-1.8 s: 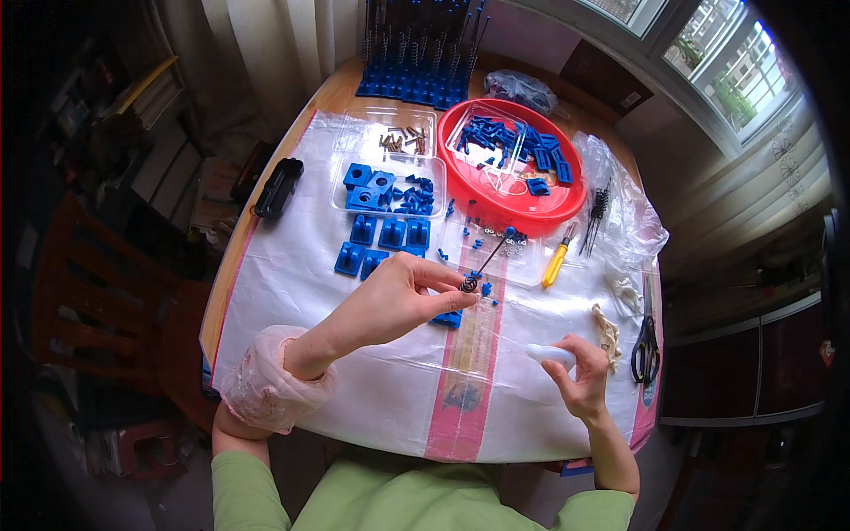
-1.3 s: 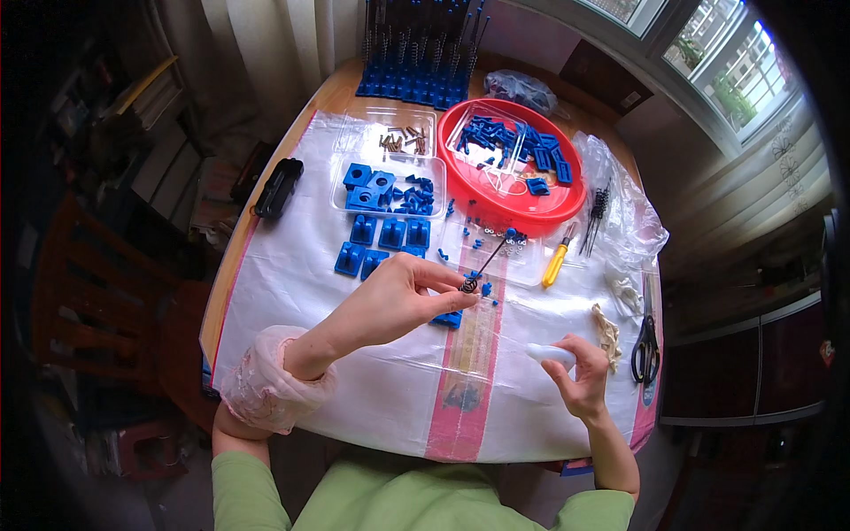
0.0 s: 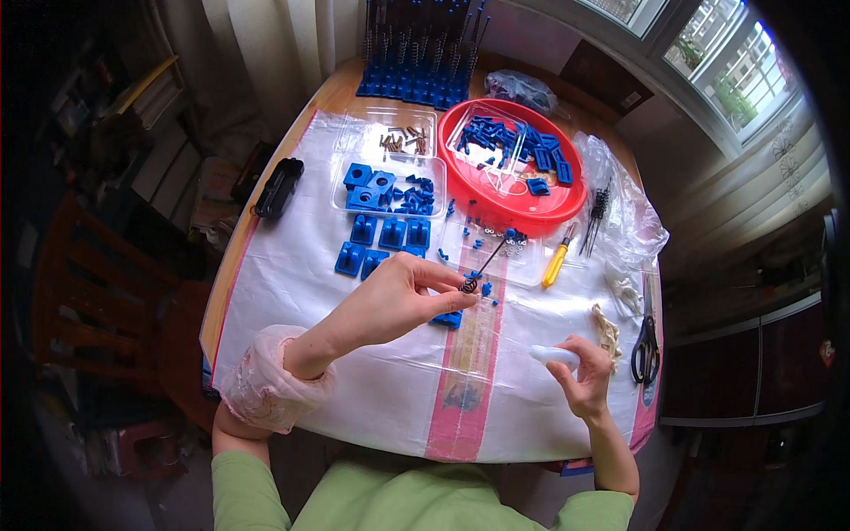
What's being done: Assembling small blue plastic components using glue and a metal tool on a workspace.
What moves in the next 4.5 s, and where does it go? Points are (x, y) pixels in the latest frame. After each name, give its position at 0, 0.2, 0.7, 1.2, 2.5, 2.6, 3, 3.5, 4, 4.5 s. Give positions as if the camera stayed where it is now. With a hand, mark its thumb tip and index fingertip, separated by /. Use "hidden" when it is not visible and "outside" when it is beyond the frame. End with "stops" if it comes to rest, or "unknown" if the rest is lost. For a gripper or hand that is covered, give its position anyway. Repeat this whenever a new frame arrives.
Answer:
small white glue bottle: (555, 356) (555, 357) (568, 337) (554, 328) (562, 330) (560, 332) (557, 329) (613, 312) (579, 280) (568, 280)
right hand: (549, 365)/(555, 356) (549, 366)/(555, 357) (566, 341)/(563, 335) (553, 333)/(550, 327) (560, 333)/(558, 328) (558, 335)/(556, 329) (554, 337)/(553, 329) (601, 318)/(604, 306) (567, 285)/(576, 278) (592, 295)/(609, 281)

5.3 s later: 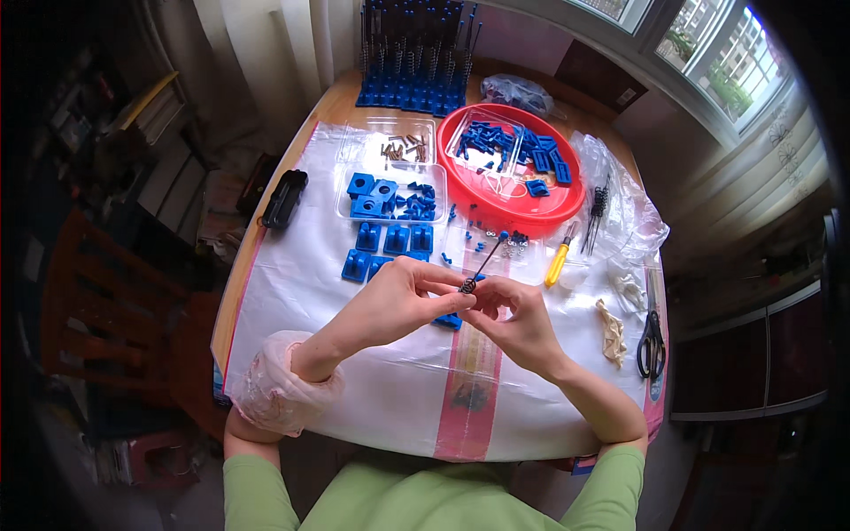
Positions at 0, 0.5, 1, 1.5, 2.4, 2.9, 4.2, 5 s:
black coiled spring rod with blue tip: (482, 265) (486, 268) (485, 269) (507, 273) stops
left hand: (468, 299)/(473, 286) (467, 308)/(467, 277) (443, 325)/(446, 301) (455, 323)/(456, 302) stops

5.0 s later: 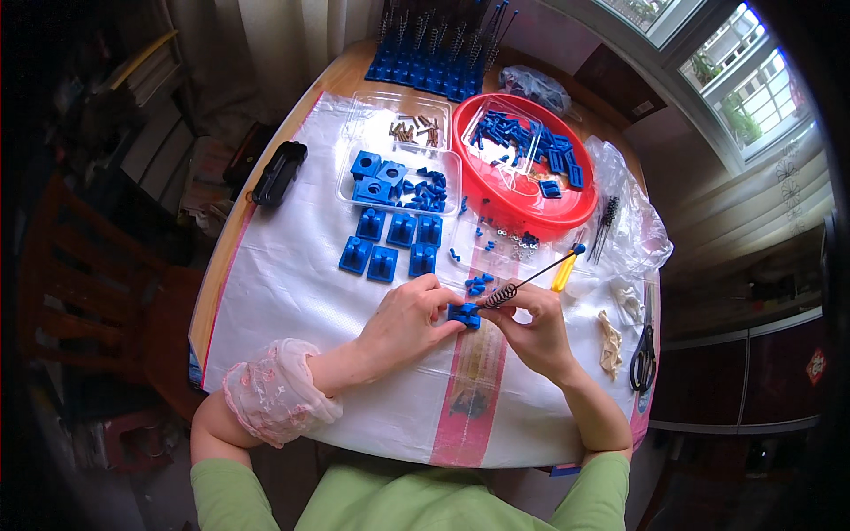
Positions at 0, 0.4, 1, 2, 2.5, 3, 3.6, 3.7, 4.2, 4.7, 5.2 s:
black coiled spring rod with blue tip: (525, 281) (522, 282) (521, 282) (523, 265) (539, 259) (551, 246) (552, 236) (551, 234) (549, 240) (534, 242) (532, 240)
left hand: (461, 326)/(463, 303) (461, 326)/(463, 304) (461, 327)/(462, 303) (466, 327)/(464, 303) (462, 324)/(460, 306) (467, 323)/(466, 304) (470, 325)/(472, 306) (470, 324)/(473, 308) (465, 304)/(477, 306) (464, 305)/(480, 318) (472, 312)/(486, 314)
right hand: (485, 313)/(482, 304) (484, 314)/(487, 307) (483, 314)/(490, 308) (485, 311)/(491, 305) (490, 304)/(491, 295) (497, 298)/(495, 291) (503, 289)/(499, 290) (504, 289)/(500, 290) (505, 288)/(500, 288) (496, 295)/(492, 293) (492, 298)/(488, 294)

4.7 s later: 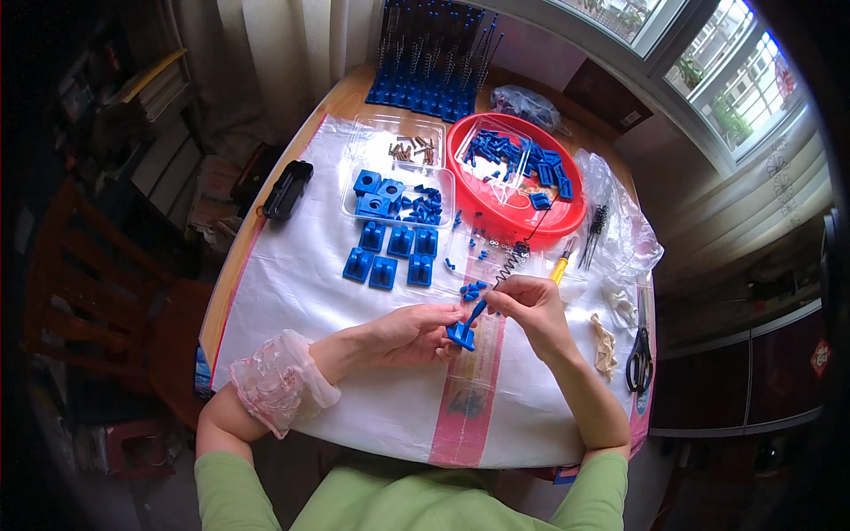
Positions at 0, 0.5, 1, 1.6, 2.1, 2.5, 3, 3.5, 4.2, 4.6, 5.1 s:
black coiled spring rod with blue tip: (522, 248) (520, 247) (533, 250) (543, 270) (538, 270) (525, 274) (509, 259) (491, 248) stops
blue plastic square base with hinged stem: (461, 335) (463, 333) (458, 330) (447, 323) (447, 324) (447, 330) (439, 347) (441, 352) (437, 355) stops
left hand: (458, 310)/(474, 321) (467, 316)/(480, 319) (467, 319)/(477, 316) (461, 320)/(469, 306) (461, 324)/(469, 311) (454, 329)/(463, 318) (450, 333)/(455, 335) (450, 338)/(457, 345) (446, 339)/(453, 354) (444, 336)/(448, 350) (446, 332)/(453, 344)
right hand: (489, 298)/(485, 297) (484, 302)/(482, 299) (485, 304)/(480, 298) (478, 312)/(476, 299) (476, 315)/(474, 304) (470, 318)/(471, 310) (466, 316)/(461, 313) (462, 316)/(457, 318) stops

